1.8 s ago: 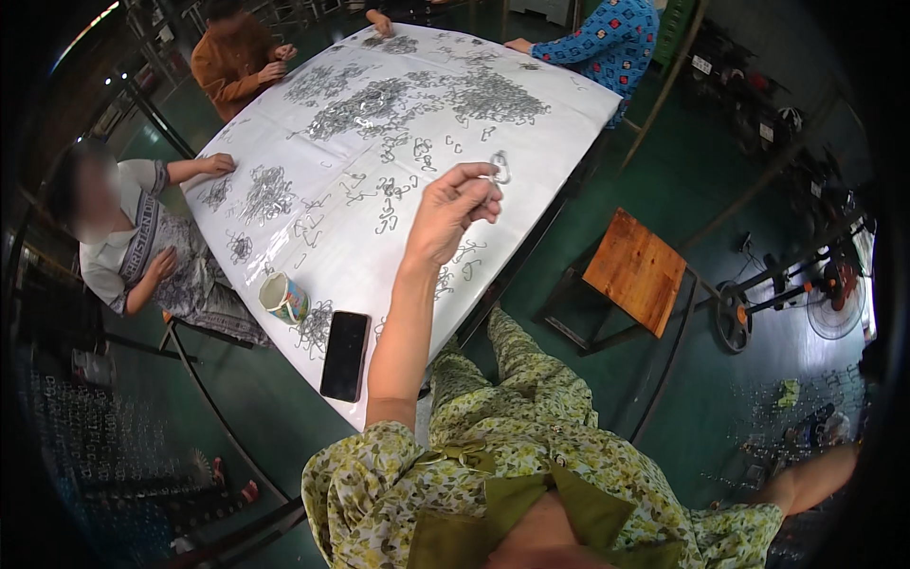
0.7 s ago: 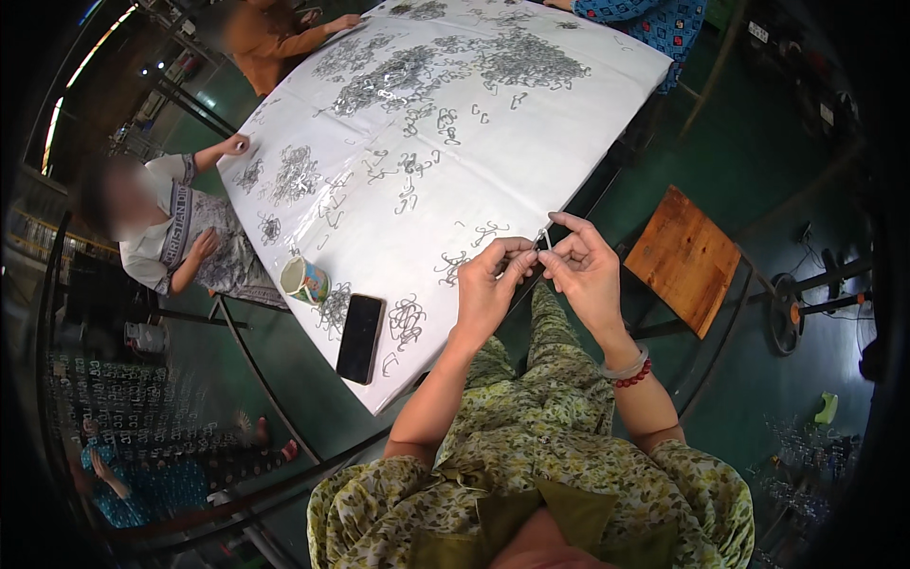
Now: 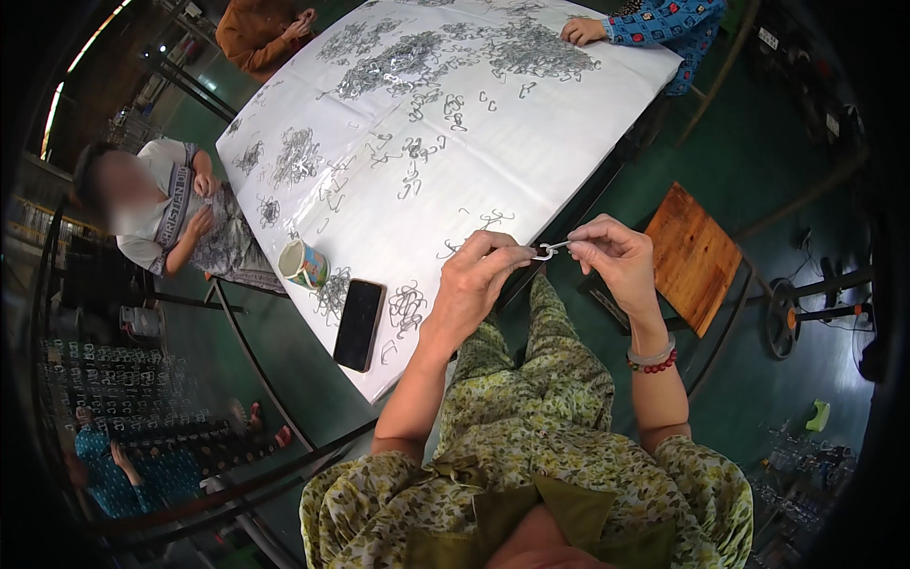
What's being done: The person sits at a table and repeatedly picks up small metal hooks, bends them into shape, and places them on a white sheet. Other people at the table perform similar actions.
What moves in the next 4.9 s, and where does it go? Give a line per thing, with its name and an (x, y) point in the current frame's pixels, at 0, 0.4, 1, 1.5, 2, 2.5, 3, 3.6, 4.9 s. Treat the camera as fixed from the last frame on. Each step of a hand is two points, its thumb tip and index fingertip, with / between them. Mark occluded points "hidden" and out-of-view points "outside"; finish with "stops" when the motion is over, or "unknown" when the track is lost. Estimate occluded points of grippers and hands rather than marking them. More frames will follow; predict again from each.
silver metal hook: (555, 248) (553, 256) (538, 272) (459, 178) stops
silver metal hook: (542, 255) (537, 266) (525, 279) (486, 218) (489, 233) (502, 234) (508, 242) (510, 256) hidden
left hand: (520, 263)/(528, 251) (515, 273)/(522, 262) (516, 283)/(520, 278) (475, 227)/(478, 228) (488, 246)/(487, 238) (491, 246)/(489, 235) (491, 257)/(491, 250) (497, 263)/(491, 260) (420, 154)/(416, 154)
right hand: (572, 247)/(570, 235) (566, 250)/(563, 241) (544, 269)/(539, 267) (508, 160)/(501, 149) (504, 213)/(498, 206) (519, 219)/(511, 213) (521, 222)/(509, 211) (515, 237)/(504, 223) (558, 199)/(550, 192)

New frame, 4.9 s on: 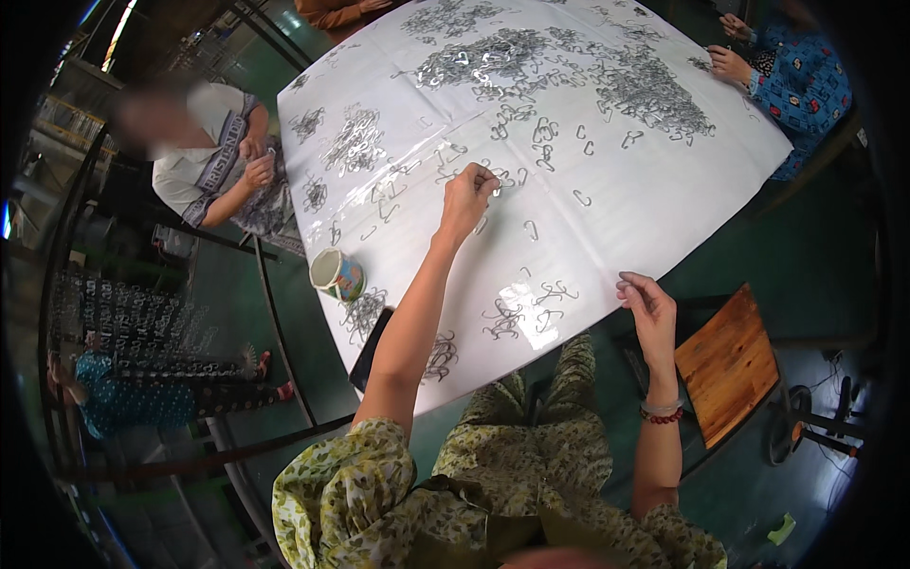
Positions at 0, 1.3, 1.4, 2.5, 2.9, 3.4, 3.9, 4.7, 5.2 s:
silver metal hook: (496, 186) (533, 233) (533, 232) hidden hidden hidden hidden hidden hidden
silver metal hook: hidden hidden hidden (525, 215) (548, 267) (551, 293) (546, 297) hidden hidden
left hand: (493, 182)/(489, 181) (524, 241)/(525, 232) (522, 241)/(522, 231) (524, 215)/(526, 206) (530, 272)/(529, 260) (516, 308)/(521, 302) (522, 303)/(522, 295) (521, 220)/(519, 189) (570, 159)/(558, 134)
right hand: (628, 288)/(622, 275) (547, 224)/(542, 202) (548, 226)/(543, 202) (583, 239)/(564, 230) (565, 268)/(560, 251) (570, 285)/(568, 268) (559, 287)/(560, 281) (598, 231)/(601, 204) (606, 238)/(603, 220)

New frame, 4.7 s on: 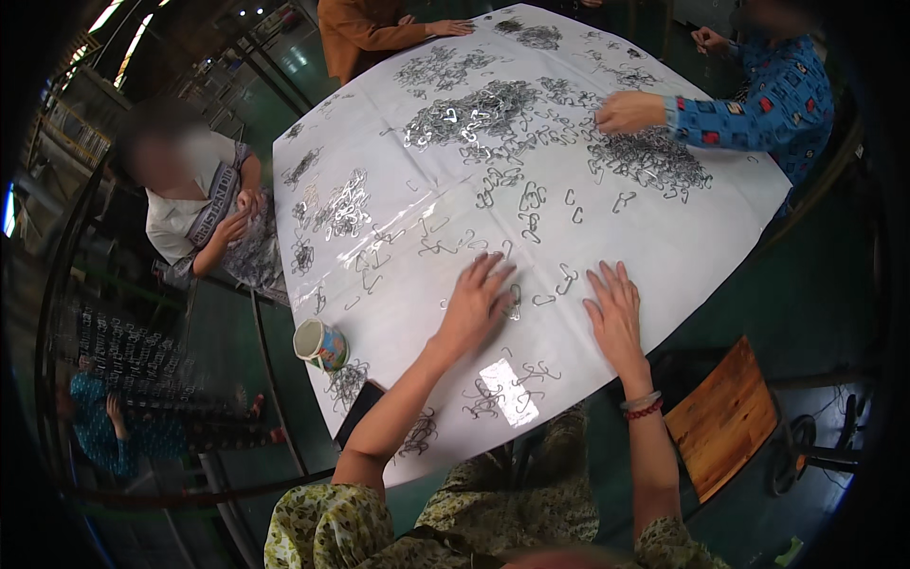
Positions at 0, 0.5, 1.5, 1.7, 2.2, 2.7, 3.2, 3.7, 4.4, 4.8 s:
left hand: (500, 295)/(497, 262) (553, 223)/(540, 196) (470, 246)/(474, 245) (467, 240)/(470, 253) (473, 283)/(474, 278) (443, 318)/(449, 305) (340, 311)/(336, 305) (306, 333)/(306, 320) (502, 160)/(499, 149) (503, 183)/(503, 182)
right hand: (581, 302)/(584, 273) (589, 310)/(586, 290) (600, 289)/(597, 282) (598, 286)/(598, 279) (599, 283)/(597, 280) (602, 280)/(599, 282) (603, 282)/(601, 278) (603, 280)/(598, 280) (622, 301)/(605, 300) (619, 294)/(604, 295)

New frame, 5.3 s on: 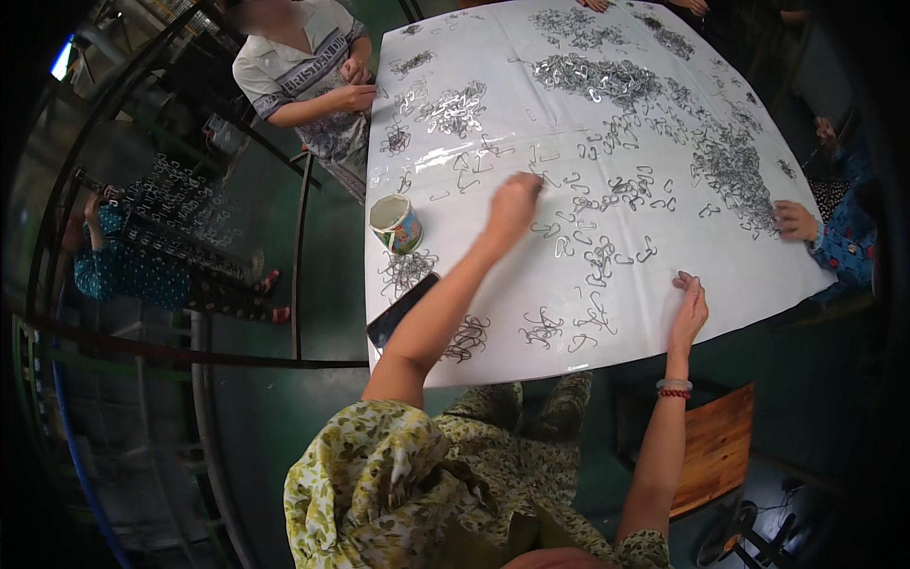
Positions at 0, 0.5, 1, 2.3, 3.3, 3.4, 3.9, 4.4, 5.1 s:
chain of linked metal hooks: hidden (618, 262) (603, 249) (551, 368) (534, 359) (546, 360) (577, 363) (601, 395) (602, 395)
left hand: (532, 192)/(534, 186) (477, 201)/(478, 198) (515, 320)/(515, 313) (540, 366)/(544, 360) (525, 359)/(527, 353) (539, 359)/(540, 352) (559, 359)/(559, 340) (446, 195)/(444, 191) (588, 403)/(589, 392)
right hand: (694, 279)/(680, 273) (621, 273)/(621, 262) (600, 259)/(602, 254) (556, 376)/(562, 333) (601, 293)/(601, 297) (600, 307)/(599, 302) (591, 361)/(600, 336) (616, 388)/(616, 375) (599, 404)/(605, 392)

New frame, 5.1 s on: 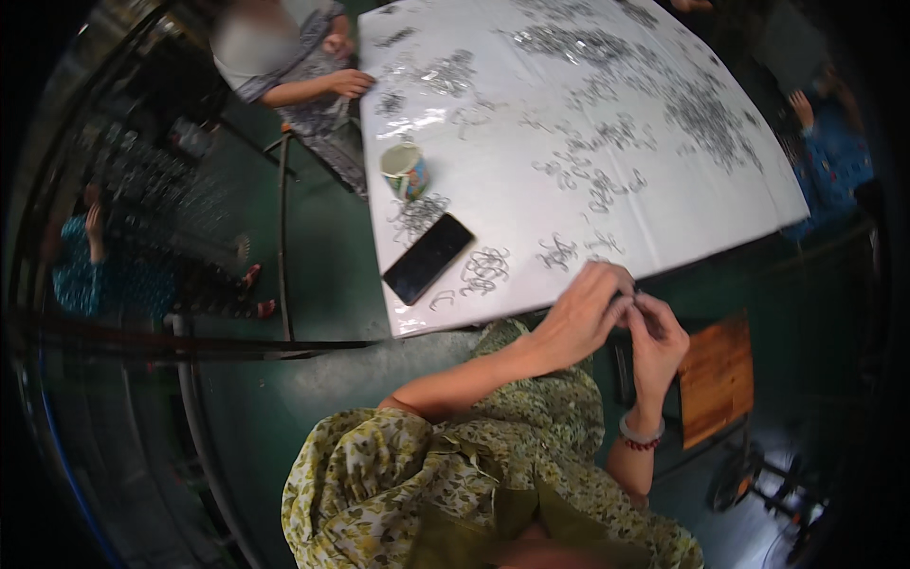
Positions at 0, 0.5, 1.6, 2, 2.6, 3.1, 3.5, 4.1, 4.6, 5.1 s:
chain of linked metal hooks: (633, 296) (607, 290) (626, 294) (633, 316) (634, 301) (633, 295) (621, 300) (647, 285) (645, 302) (636, 311)
left hand: (623, 303)/(623, 290) (592, 285)/(593, 281) (566, 220)/(565, 202) (451, 135)/(448, 135) (625, 284)/(626, 278) (622, 295)/(623, 292) (609, 300)/(611, 294) (636, 295)/(634, 288) (531, 138)/(535, 128) (495, 166)/(495, 165)
right hand: (630, 309)/(633, 296) (617, 232)/(615, 222) (645, 287)/(654, 280) (649, 313)/(648, 301) (639, 307)/(644, 297) (652, 290)/(657, 279) (620, 194)/(617, 192) (660, 277)/(663, 243) (662, 302)/(665, 292) (647, 310)/(649, 296)

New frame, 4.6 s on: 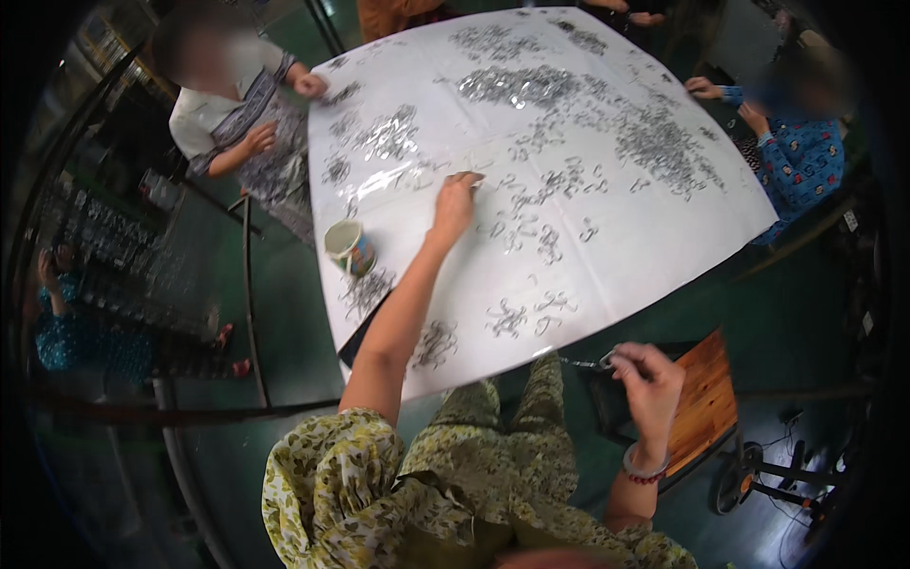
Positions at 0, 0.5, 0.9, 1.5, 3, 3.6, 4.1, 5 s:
chain of linked metal hooks: (597, 363) (589, 373) (580, 384) (569, 380) (570, 362) (570, 369) (571, 372) (552, 374)
thin wire hook: hidden hidden (448, 254) (448, 254) (448, 254) (448, 254) (498, 291) hidden
left hand: (477, 194)/(480, 183) (443, 227)/(443, 226) (516, 308)/(517, 303) (563, 382)/(562, 372) (548, 378)/(548, 368) (487, 278)/(487, 262) (497, 290)/(497, 283) (546, 375)/(544, 366)
right hand: (615, 360)/(618, 351) (600, 369)/(601, 356) (590, 381)/(590, 367) (573, 387)/(575, 376) (581, 356)/(598, 330) (578, 373)/(597, 346) (574, 379)/(592, 351) (553, 282)/(560, 278)

